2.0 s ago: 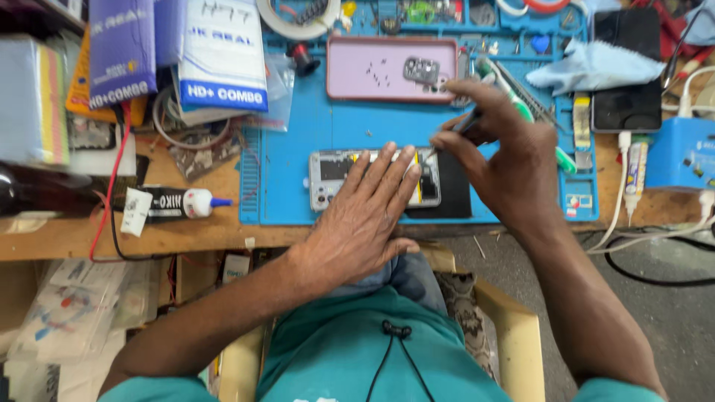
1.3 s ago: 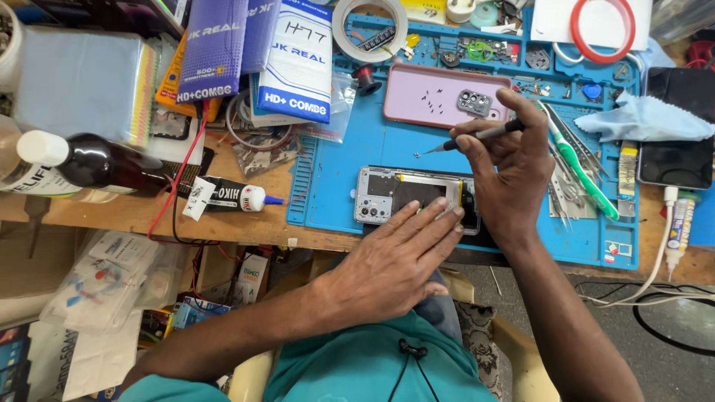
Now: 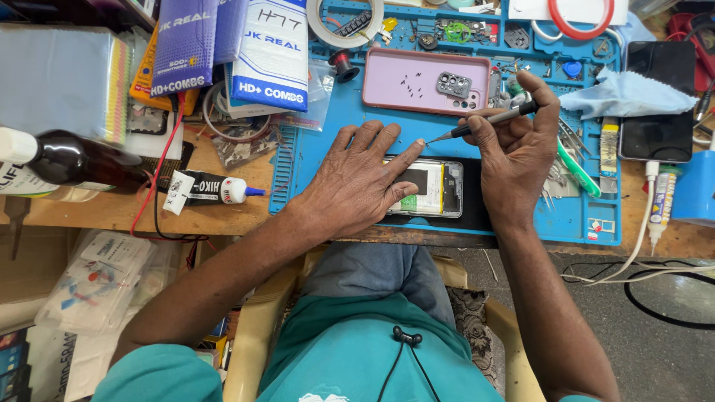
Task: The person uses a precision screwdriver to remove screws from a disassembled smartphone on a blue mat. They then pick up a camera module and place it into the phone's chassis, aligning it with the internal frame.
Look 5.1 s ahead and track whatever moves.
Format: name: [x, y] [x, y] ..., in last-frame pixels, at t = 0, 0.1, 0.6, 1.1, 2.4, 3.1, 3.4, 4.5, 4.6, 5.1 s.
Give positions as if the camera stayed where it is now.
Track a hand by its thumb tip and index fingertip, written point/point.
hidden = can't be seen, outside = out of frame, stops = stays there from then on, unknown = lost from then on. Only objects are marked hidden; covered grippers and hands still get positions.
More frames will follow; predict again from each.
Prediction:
precision screwdriver: [487, 122] [489, 122] [496, 124] [519, 141] [531, 172] [524, 169] [525, 173] [528, 178] [528, 177] [490, 165]
left hand: [414, 191]/[419, 142] [418, 193]/[424, 143] [423, 190]/[427, 137] [418, 177]/[433, 141] [421, 140]/[428, 137] [433, 186]/[444, 171] [434, 204]/[449, 177] [429, 220]/[443, 180] [428, 220]/[442, 180] [414, 231]/[436, 181]
right hand: [473, 118]/[518, 83] [474, 119]/[520, 83] [482, 120]/[530, 87] [515, 133]/[570, 105] [524, 165]/[576, 142] [518, 163]/[570, 139] [518, 167]/[572, 145] [520, 174]/[573, 153] [519, 173]/[576, 151] [465, 173]/[488, 128]

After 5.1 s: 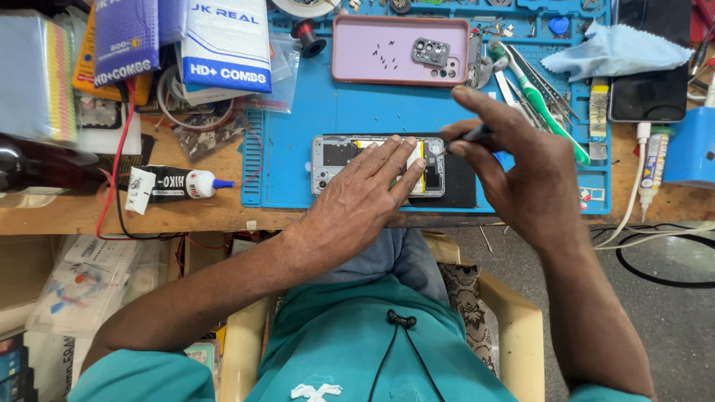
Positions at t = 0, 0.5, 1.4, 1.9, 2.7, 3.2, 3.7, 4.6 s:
precision screwdriver: [470, 137] [472, 129] [472, 130] [500, 101] [516, 125] [517, 142] [516, 142] [476, 136]
left hand: [398, 212]/[417, 157] [391, 203]/[416, 156] [402, 200]/[407, 140] [397, 196]/[411, 148] [384, 203]/[405, 155] [379, 200]/[405, 157] [384, 202]/[406, 156] [371, 196]/[406, 152]
right hand: [445, 148]/[465, 96] [448, 140]/[467, 80] [437, 146]/[462, 85] [470, 110]/[518, 51] [491, 124]/[563, 82] [502, 139]/[567, 106] [499, 140]/[564, 109] [446, 147]/[472, 95]

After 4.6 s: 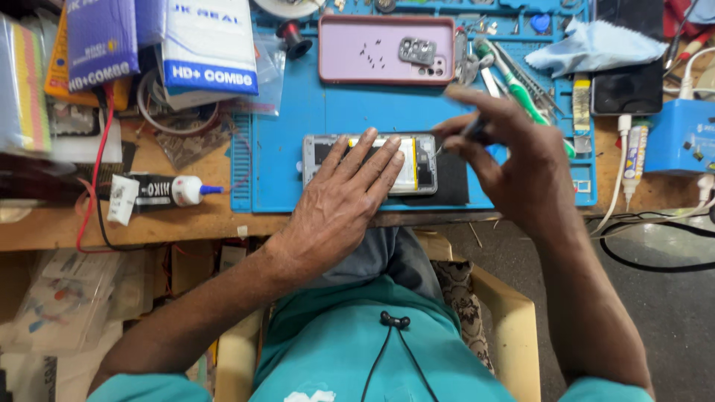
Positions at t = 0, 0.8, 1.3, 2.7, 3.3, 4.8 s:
precision screwdriver: [468, 132] [463, 130] [470, 132] [509, 158] stops
left hand: [365, 195]/[398, 150] [367, 199]/[398, 153] [373, 196]/[399, 148] [354, 198]/[382, 167] stops
right hand: [438, 144]/[464, 90] [442, 144]/[457, 90] [440, 145]/[460, 86] [502, 153]/[564, 120] [500, 156]/[560, 126] [504, 158]/[568, 130]

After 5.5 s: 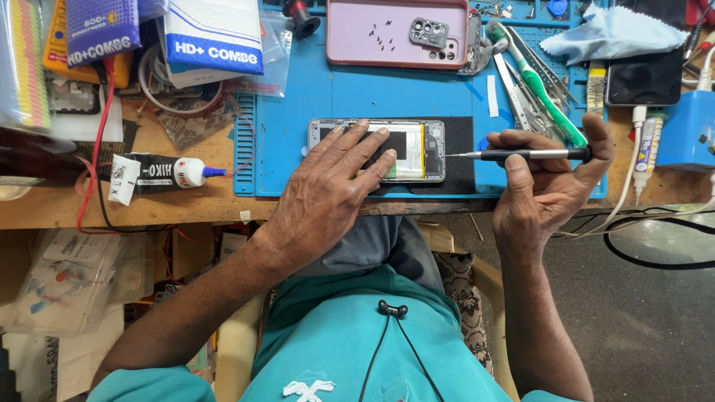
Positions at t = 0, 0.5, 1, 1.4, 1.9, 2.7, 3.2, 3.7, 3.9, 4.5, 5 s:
precision screwdriver: [521, 154] [521, 155] [490, 146] [485, 143] [488, 141] [460, 148] [486, 88] [439, 77] [432, 71] [516, 133] [499, 130]
opened smartphone chassis: [378, 151] [378, 150] [376, 151] [376, 151] [379, 151] [369, 156] [380, 152] [384, 161] [381, 159] [369, 129] [371, 130]
left hand: [362, 183]/[390, 153] [361, 182]/[389, 151] [368, 186]/[403, 153] [367, 181]/[400, 149] [402, 221]/[399, 152] [395, 222]/[396, 150] [347, 187]/[345, 118] [352, 201]/[350, 133] [350, 203]/[349, 132] [377, 188]/[382, 131] [389, 199]/[396, 145]
right hand: [511, 155]/[587, 126] [508, 157]/[582, 129] [452, 149]/[496, 103] [456, 151]/[486, 102] [455, 152]/[483, 100] [450, 166]/[459, 115] [467, 88]/[539, 32] [428, 83]/[473, 20] [418, 77]/[462, 11] [509, 128]/[569, 98] [482, 129]/[540, 96]

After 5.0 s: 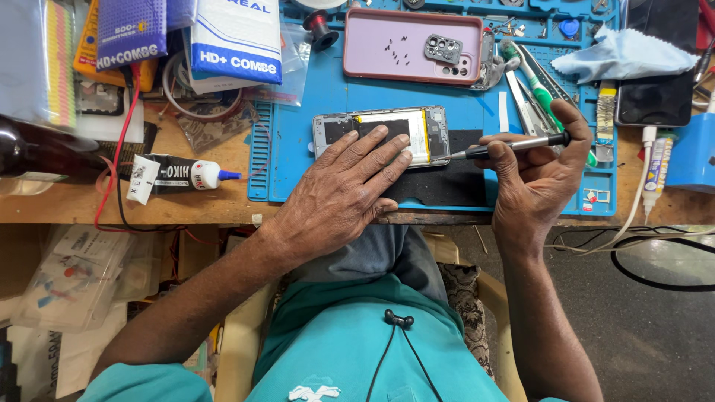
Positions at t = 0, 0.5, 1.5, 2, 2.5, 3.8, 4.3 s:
precision screwdriver: [508, 146] [512, 151] [482, 142] [473, 146] [479, 144] [657, 57] [565, 145]
opened smartphone chassis: [382, 141] [383, 140] [382, 141] [381, 142] [381, 140] [200, 85] [165, 86]
black sheet: [421, 176] [421, 176] [421, 176] [421, 176] [421, 176] [511, 39] [481, 145]
left hand: [398, 209]/[407, 156] [398, 211]/[406, 156] [381, 177]/[390, 124] [382, 175]/[391, 125] [381, 176]/[390, 126] [189, 99]/[194, 71] [167, 114]/[165, 71]
right hand: [492, 144]/[550, 115] [494, 148]/[554, 121] [449, 154]/[481, 98] [456, 160]/[484, 106] [454, 160]/[475, 102] [590, 72]/[590, 33] [544, 156]/[534, 120]

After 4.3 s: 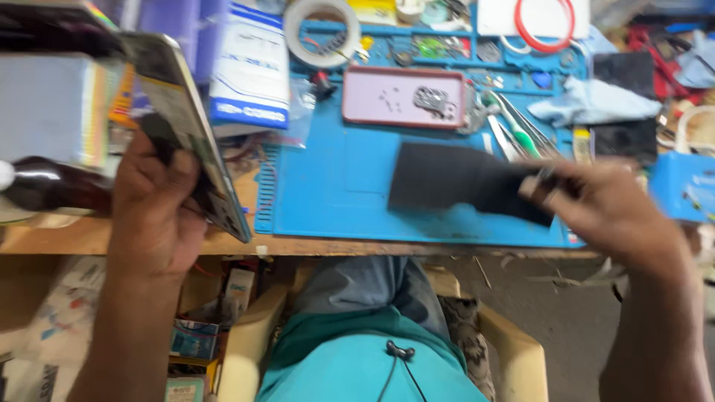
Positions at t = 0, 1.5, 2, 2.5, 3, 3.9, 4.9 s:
precision screwdriver: [545, 181] [530, 195] [522, 199] [519, 197] [507, 167] [485, 130] [463, 121]
opened smartphone chassis: [188, 134] [401, 193] stops
black sheet: [469, 181] [420, 196] stops
pink phone case: [403, 98] [408, 96] [413, 20] [397, 41] [382, 30] [404, 121] [409, 119]
grey camera module: [431, 99] [431, 99] [444, 19] [429, 40] [414, 30] [432, 122] [436, 119]
dark grey phone back cover: hidden hidden [441, 54] [439, 78] stops
left hand: [189, 158]/[189, 122] [364, 120]/[371, 117] [357, 56]/[350, 60] [348, 81]/[344, 79] [332, 65]/[324, 68] [349, 155]/[358, 155] [402, 139]/[409, 111]
right hand: [527, 191]/[515, 159] [508, 185]/[522, 170] [501, 191]/[517, 177] [499, 191]/[514, 174] [484, 164]/[495, 134] [446, 136]/[454, 96] [442, 137]/[446, 102]

